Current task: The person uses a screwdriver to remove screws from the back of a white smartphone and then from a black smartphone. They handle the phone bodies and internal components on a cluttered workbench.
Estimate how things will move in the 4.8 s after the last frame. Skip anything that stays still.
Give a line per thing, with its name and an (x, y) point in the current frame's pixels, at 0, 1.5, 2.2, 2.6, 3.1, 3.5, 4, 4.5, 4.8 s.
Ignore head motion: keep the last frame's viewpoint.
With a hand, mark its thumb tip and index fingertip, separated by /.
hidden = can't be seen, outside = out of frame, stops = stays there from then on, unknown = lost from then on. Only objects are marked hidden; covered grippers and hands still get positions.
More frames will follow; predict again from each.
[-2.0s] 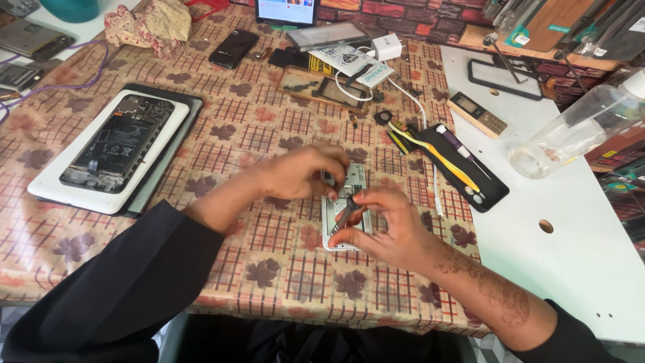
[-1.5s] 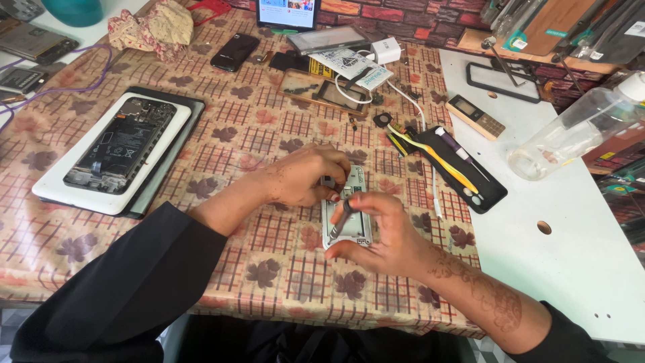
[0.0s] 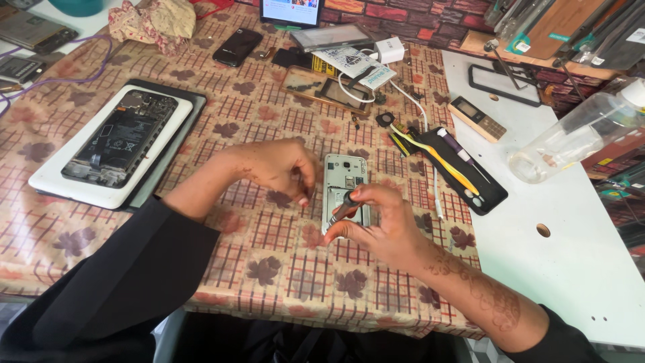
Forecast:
precision screwdriver: (342, 211) (350, 207) (350, 207) (350, 206) (359, 196) (401, 189) (392, 198) stops
left hand: (301, 207)/(307, 197) (301, 210)/(304, 195) (300, 211)/(307, 194) (300, 211)/(309, 195) (309, 195)/(314, 192) (334, 203)/(343, 161) (328, 197)/(341, 166) stops
right hand: (333, 235)/(356, 197) (337, 215)/(351, 189) (338, 215)/(351, 188) (338, 215)/(350, 187) (346, 204)/(363, 174) (388, 201)/(400, 173) (382, 205)/(388, 180) (379, 207)/(384, 184) (378, 208)/(382, 183)

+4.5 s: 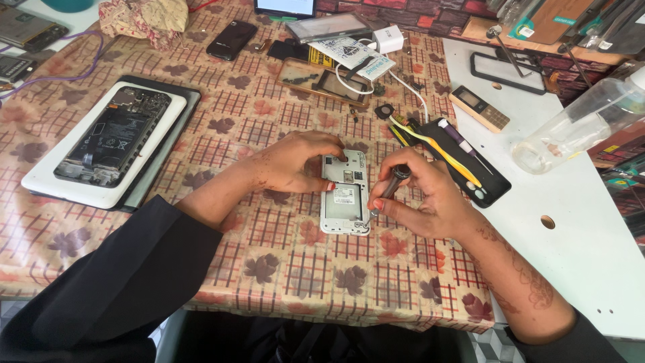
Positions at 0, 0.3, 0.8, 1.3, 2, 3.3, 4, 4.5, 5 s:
right hand: (378, 201)/(383, 177) (377, 202)/(381, 177) (384, 210)/(387, 175) (405, 202)/(427, 185) (400, 202)/(414, 182) (403, 198)/(422, 184) (390, 193)/(413, 171) (394, 194)/(426, 179) (400, 188)/(423, 178)

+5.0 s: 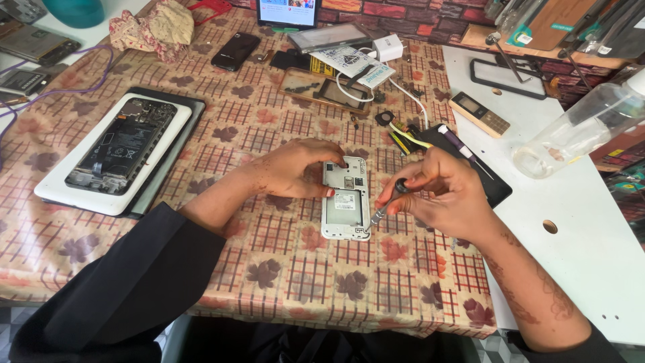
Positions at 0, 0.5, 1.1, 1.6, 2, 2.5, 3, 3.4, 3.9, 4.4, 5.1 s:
white smartphone with back cover removed: (346, 199) (345, 198) (345, 199) (345, 198) (346, 198) (345, 199) (345, 199) (345, 199) (346, 198) (345, 199) (324, 211)
precision screwdriver: (387, 204) (388, 205) (384, 208) (388, 204) (383, 203) (384, 206) (384, 205) (386, 204) (376, 184) (417, 143) (371, 161)
left hand: (327, 197)/(340, 166) (326, 196)/(340, 166) (325, 197)/(340, 168) (326, 197)/(340, 166) (327, 197)/(339, 168) (326, 197)/(338, 168) (326, 197)/(340, 167) (323, 207)/(340, 168) (316, 215)/(323, 182) (332, 202)/(340, 148) (320, 198)/(345, 163)
right hand: (401, 193)/(423, 183) (395, 207)/(425, 187) (390, 206)/(417, 195) (386, 215)/(422, 187) (392, 195)/(409, 182) (391, 202)/(414, 186) (390, 204)/(419, 185) (391, 205)/(420, 184) (368, 201)/(385, 153) (397, 157)/(449, 125) (365, 191)/(387, 131)

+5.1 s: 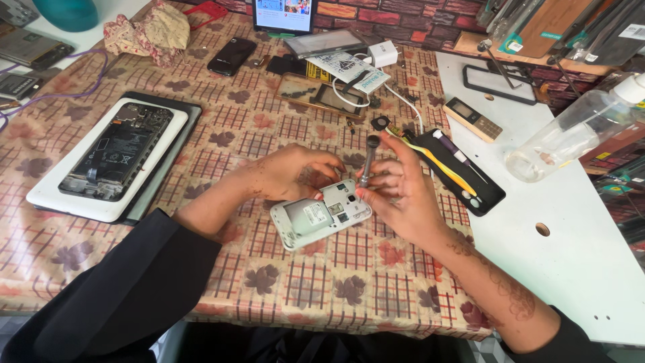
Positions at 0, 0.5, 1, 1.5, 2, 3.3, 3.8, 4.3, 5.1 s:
precision screwdriver: (368, 164) (377, 162) (362, 181) (360, 183) (363, 180) (371, 177) (366, 176) (369, 180) (446, 138)
left hand: (317, 201)/(342, 166) (325, 189)/(339, 181) (315, 198)/(334, 189) (319, 206)/(339, 190) (300, 237)/(329, 191) (332, 237)/(343, 215) (334, 236)/(342, 214) (333, 234)/(344, 213) (335, 234)/(349, 213)
right hand: (362, 194)/(384, 134) (366, 186)/(400, 130) (353, 206)/(374, 150) (352, 208)/(372, 152) (360, 196)/(371, 154) (367, 191)/(388, 141) (365, 194)/(380, 149) (367, 196)/(382, 159) (444, 128)/(478, 103)

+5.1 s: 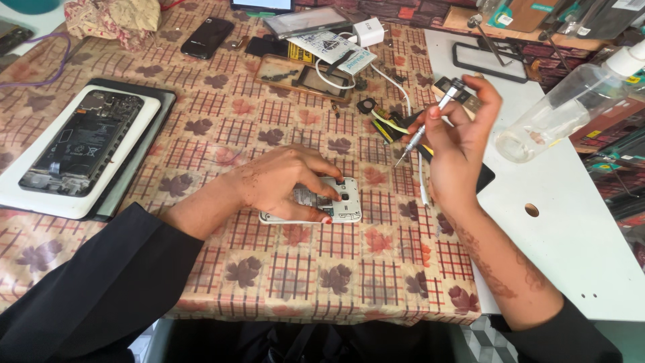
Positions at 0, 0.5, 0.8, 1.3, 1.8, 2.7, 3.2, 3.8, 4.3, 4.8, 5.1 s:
white smartphone with back cover removed: (310, 201) (310, 200) (312, 202) (309, 202) (311, 189) (315, 184) (316, 185) (308, 193) (306, 197) stops
precision screwdriver: (430, 120) (374, 148) (353, 179) (360, 171) hidden hidden hidden hidden hidden hidden (363, 164)
black smartphone with exposed battery: (82, 142) (82, 142) (82, 142) (82, 142) (82, 142) (98, 140) (110, 142) (141, 146) (147, 146) stops
left hand: (320, 224)/(334, 201) (322, 225)/(329, 202) (318, 214)/(340, 190) (316, 232)/(342, 187) (327, 211)/(336, 154) (140, 123)/(64, 78) (152, 134)/(103, 96) (169, 119)/(153, 87) (176, 121)/(168, 91) stops
right hand: (428, 109)/(463, 82) (367, 149)/(378, 111) (356, 172)/(362, 127) (364, 159)/(369, 133) (345, 174)/(350, 156) (351, 163)/(349, 149) (351, 163)/(350, 151) (344, 176)/(343, 160) (342, 181)/(342, 165) (346, 177)/(348, 163) (365, 175)/(358, 150)

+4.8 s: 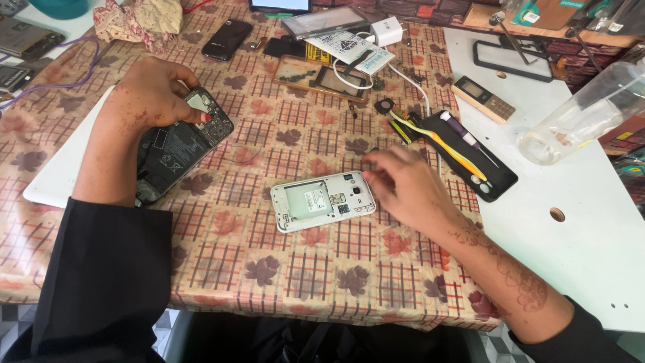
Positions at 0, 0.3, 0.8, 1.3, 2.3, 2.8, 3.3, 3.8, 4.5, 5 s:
precision screwdriver: hidden (383, 165) (400, 145) (381, 154) (376, 159) (366, 156) (368, 160) (366, 170) (404, 152) (380, 151)
black smartphone with exposed battery: (173, 146) (174, 147) (152, 135) (117, 127) (113, 136) stops
left hand: (202, 121)/(196, 91) (199, 119)/(192, 89) (141, 83)/(147, 70) (112, 88)/(115, 78) (333, 227)/(355, 173) (339, 227)/(342, 172) (339, 227)/(350, 176) (345, 215)/(356, 193) (352, 205)/(350, 197) (313, 181)/(335, 171)
right hand: (365, 178)/(367, 163) (384, 176)/(377, 150) (397, 145)/(413, 99) (385, 154)/(403, 119) (375, 167)/(390, 129) (363, 181)/(379, 129) (363, 184)/(378, 133) (363, 192)/(374, 143) (397, 163)/(433, 124) (376, 161)/(401, 119)

